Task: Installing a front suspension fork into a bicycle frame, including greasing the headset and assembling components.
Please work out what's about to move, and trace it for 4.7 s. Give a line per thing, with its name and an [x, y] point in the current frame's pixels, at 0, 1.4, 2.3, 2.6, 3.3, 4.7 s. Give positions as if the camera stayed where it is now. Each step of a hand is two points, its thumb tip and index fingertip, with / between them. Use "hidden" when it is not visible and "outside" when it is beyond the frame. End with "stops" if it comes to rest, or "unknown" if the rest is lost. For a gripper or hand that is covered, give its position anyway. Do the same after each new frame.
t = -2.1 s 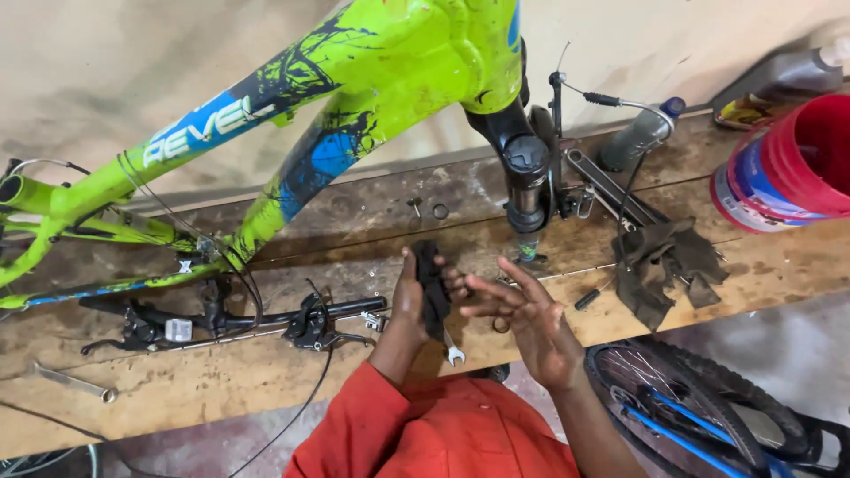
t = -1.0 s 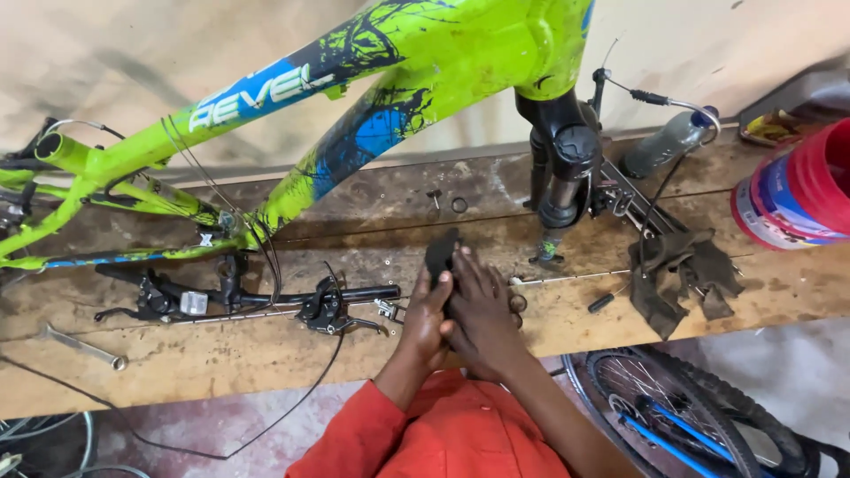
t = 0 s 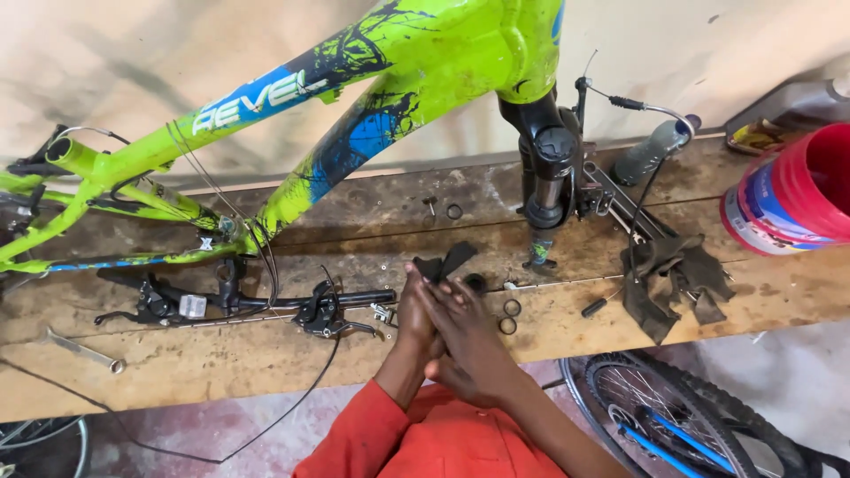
black cloth: [445, 263] [394, 244] stops
black conical headset cover: [474, 283] [475, 287] [473, 287] [454, 288] [458, 278] outside
black headset spacer rings: [510, 315] [510, 315] [512, 308] [516, 322] hidden [685, 120]
left hand: [408, 263]/[447, 290] [478, 309]/[469, 272] [486, 303]/[479, 276] [472, 297]/[459, 272] [469, 279]/[467, 266] outside
right hand: [423, 361]/[423, 285] [529, 317]/[534, 302] [521, 307]/[525, 304] [526, 326]/[523, 317] [506, 338]/[510, 327] [562, 88]/[583, 48]

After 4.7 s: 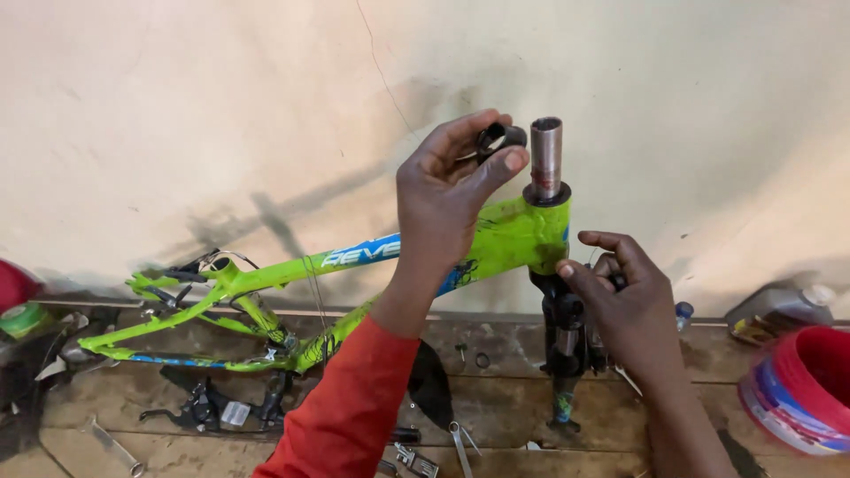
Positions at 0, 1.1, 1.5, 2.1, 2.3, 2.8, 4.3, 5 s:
black conical headset cover: [501, 141] [547, 191] stops
black headset spacer rings: [616, 281] [589, 300] [589, 299] [534, 357] [519, 373] [488, 406] [503, 415] [518, 375]
left hand: [518, 160]/[495, 118] [571, 197]/[557, 183] [566, 204]/[558, 189] [484, 339]/[515, 351] [468, 354]/[495, 368] [484, 381]/[496, 384] [504, 390]/[521, 389] [511, 365]/[520, 357]
right hand: [568, 265]/[579, 244] [545, 283]/[560, 270] [546, 284]/[561, 269] [508, 355]/[492, 354] [481, 370]/[472, 357] [496, 410]/[485, 389] [508, 407]/[504, 387] [520, 383]/[521, 363]

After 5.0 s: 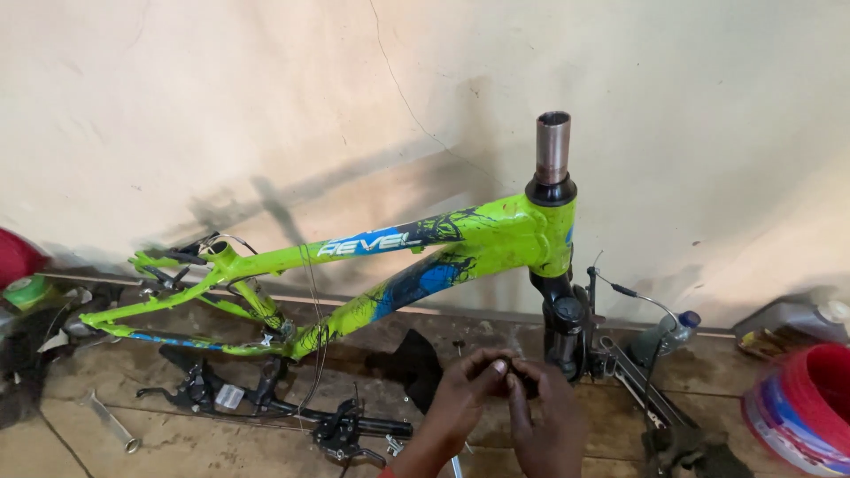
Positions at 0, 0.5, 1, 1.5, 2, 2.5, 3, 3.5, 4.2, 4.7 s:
black headset spacer rings: [509, 374] [513, 354] [504, 356] [488, 386] [481, 387] [495, 396] [529, 417] outside [572, 469] [551, 449]
left hand: [503, 363]/[513, 356] [507, 363]/[503, 348] [503, 367]/[497, 364] [486, 377]/[491, 388] [480, 384]/[489, 394] [485, 387]/[497, 401] [526, 412]/[529, 431] outside [571, 464]/outside [550, 445]/[553, 463]
right hand: [510, 382]/[513, 362] [527, 353]/[519, 332] [519, 366]/[514, 347] [500, 397]/[498, 374] outside unknown

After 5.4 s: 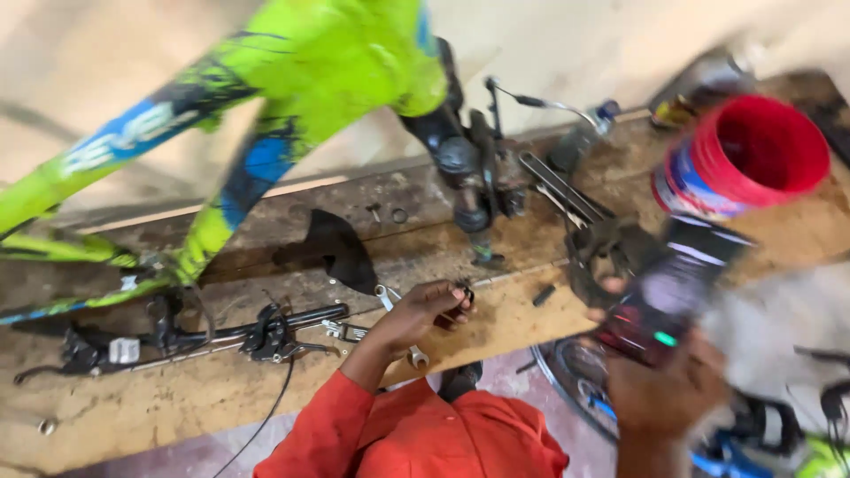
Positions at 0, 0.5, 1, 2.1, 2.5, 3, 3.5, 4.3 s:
black headset spacer rings: [464, 295] [418, 293] [383, 298] [369, 260] [367, 248] [332, 209] [352, 221] [373, 266]
left hand: [464, 288]/[465, 304] [419, 291]/[424, 305] [374, 300]/[385, 308] [379, 272]/[384, 267] [365, 268]/[378, 269] [316, 243]/[324, 236] [350, 235]/[360, 234] [373, 270]/[384, 268]

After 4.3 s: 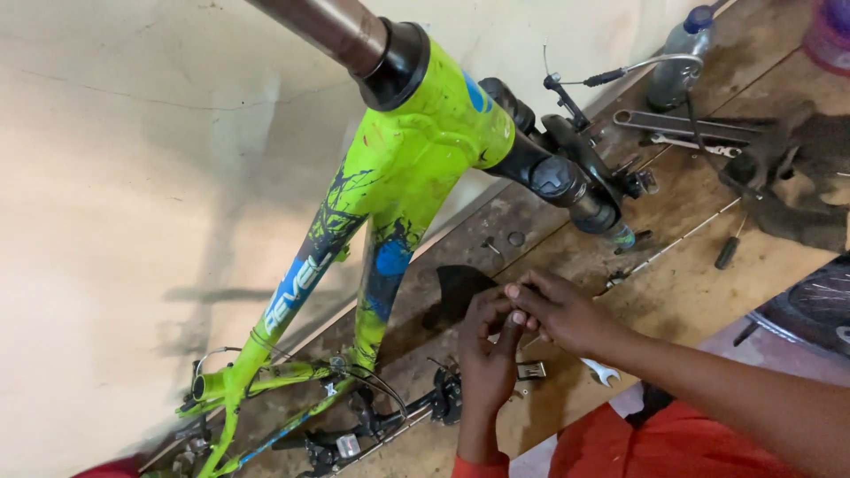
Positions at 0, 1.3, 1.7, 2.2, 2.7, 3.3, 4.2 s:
black headset spacer rings: [514, 303] [510, 315] [513, 317] [516, 296] [505, 309] [498, 308] [483, 316]
left hand: [517, 308]/[526, 301] [526, 318]/[528, 308] [523, 316]/[524, 306] [513, 311]/[514, 302] [523, 325]/[512, 293] [517, 321]/[495, 293] [496, 317]/[481, 297]
right hand: [511, 286]/[518, 305] [511, 308]/[506, 308] [503, 306]/[500, 308] [510, 311]/[501, 298] [505, 323]/[484, 305] [512, 314]/[500, 308] [538, 276]/[544, 284]

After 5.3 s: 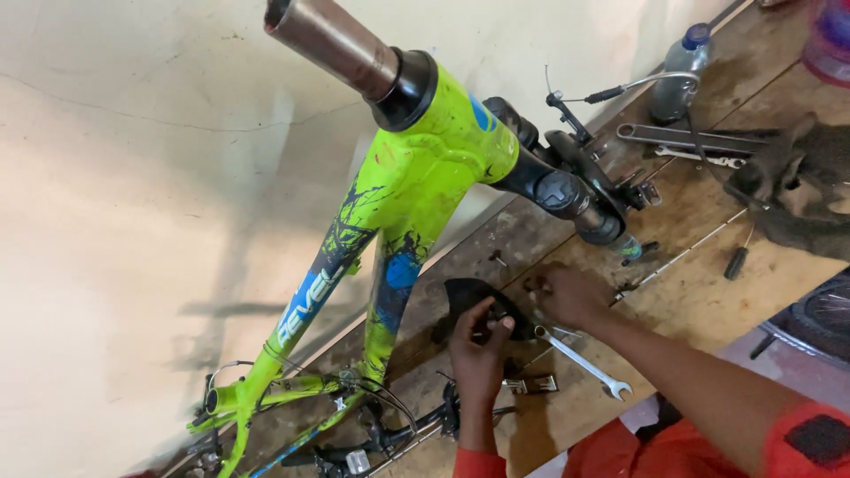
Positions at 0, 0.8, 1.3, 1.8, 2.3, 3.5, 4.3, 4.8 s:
ragged olive-grey rag: [797, 183] [797, 183] [797, 183] [797, 183] [797, 183] [848, 171] outside outside
black headset spacer rings: [493, 316] [500, 298] [511, 304] [543, 300] [587, 313] [606, 306] [608, 307] [601, 309]
thin dark ring: [530, 283] [511, 292] [522, 300] [563, 292] hidden hidden hidden hidden
left hand: [509, 320]/[495, 299] [511, 301]/[499, 279] [526, 303]/[511, 281] [552, 301]/[548, 285] [603, 313]/[601, 299] [624, 309]/[620, 293] [625, 310]/[621, 294] [617, 311]/[613, 295]
right hand: [544, 292]/[538, 286] [509, 287]/[515, 297] [515, 293]/[519, 305] [557, 289]/[563, 305] [780, 252]/[802, 286] outside outside outside

